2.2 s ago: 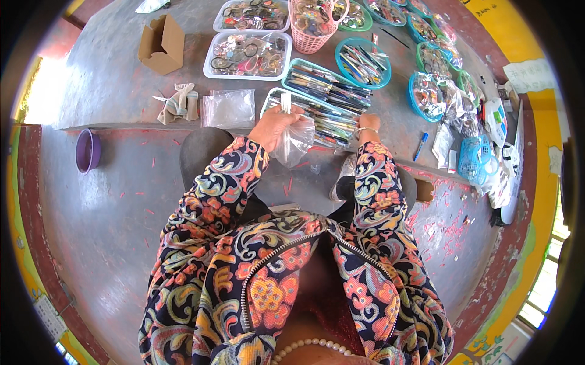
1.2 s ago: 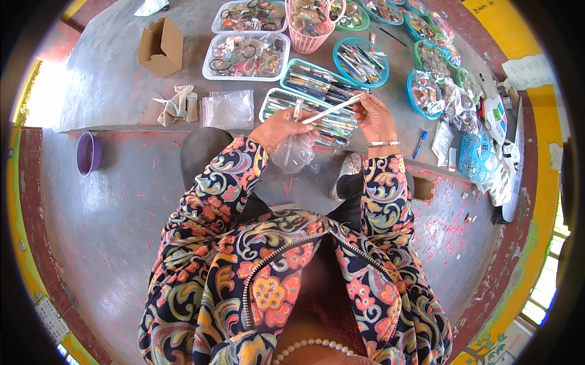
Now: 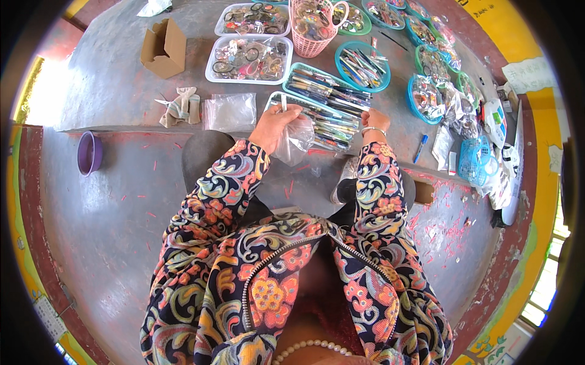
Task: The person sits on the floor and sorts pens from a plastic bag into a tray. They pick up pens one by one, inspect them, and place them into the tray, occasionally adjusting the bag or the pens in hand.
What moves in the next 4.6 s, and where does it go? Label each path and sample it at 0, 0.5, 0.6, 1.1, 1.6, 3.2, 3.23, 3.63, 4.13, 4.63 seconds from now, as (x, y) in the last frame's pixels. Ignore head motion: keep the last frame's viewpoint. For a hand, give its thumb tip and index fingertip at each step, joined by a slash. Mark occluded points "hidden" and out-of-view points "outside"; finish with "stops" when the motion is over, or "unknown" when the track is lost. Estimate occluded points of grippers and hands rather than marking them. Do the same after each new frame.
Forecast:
clear plastic bag: (294, 141) (296, 148) (299, 150) (296, 157) (296, 145) (303, 161) (305, 160) (315, 145) (324, 128) (311, 130)
white pen: (284, 106) (298, 112) (306, 115) (333, 115) (340, 100) hidden hidden hidden hidden hidden
left hand: (297, 112)/(301, 109) (304, 124)/(309, 115) (309, 128)/(317, 120) (314, 135)/(322, 129) (302, 112)/(308, 117) (302, 125)/(306, 132) (303, 127)/(306, 133) (294, 139)/(301, 137) (288, 136)/(287, 128) (278, 131)/(277, 129)
right hand: (370, 108)/(367, 109) (355, 97)/(356, 96) (339, 96)/(337, 94) (371, 101)/(366, 99) (378, 97)/(375, 98) (323, 143)/(323, 146) (320, 146)/(321, 148) (336, 140)/(334, 137) (349, 131)/(347, 122) (338, 134)/(335, 125)

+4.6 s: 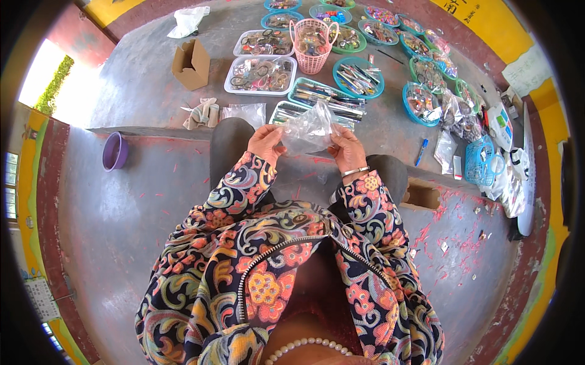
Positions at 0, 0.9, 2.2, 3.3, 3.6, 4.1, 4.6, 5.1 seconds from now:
clear plastic bag: (309, 130) (304, 143) (308, 154) (303, 154) (316, 142) (318, 133) (308, 128) (228, 79)
left hand: (279, 129)/(279, 129) (273, 131)/(277, 135) (295, 160)/(294, 158) (298, 156)/(296, 152) (287, 141)/(286, 146) (302, 149)/(303, 141) (281, 132)/(283, 132) (207, 90)/(210, 93)
right hand: (335, 133)/(333, 126) (335, 128)/(333, 133) (323, 137)/(323, 124) (311, 145)/(310, 145) (342, 126)/(338, 129) (348, 122)/(343, 122) (351, 125)/(348, 129) (339, 130)/(333, 135)

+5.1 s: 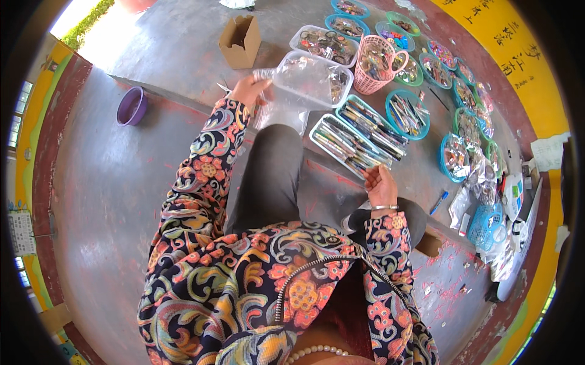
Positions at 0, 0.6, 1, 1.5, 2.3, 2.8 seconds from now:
clear plastic bag: (297, 80) (269, 120) (272, 120) stops
left hand: (271, 83)/(272, 86) (252, 112)/(249, 116) (252, 106)/(248, 101) (270, 135)/(270, 115) (267, 126)/(273, 110) (359, 204)/(368, 170)
right hand: (383, 167)/(376, 170) (366, 177)/(357, 183) (365, 180)/(357, 186) (365, 189)/(358, 194) (360, 196)/(352, 202) (370, 178)/(341, 163)

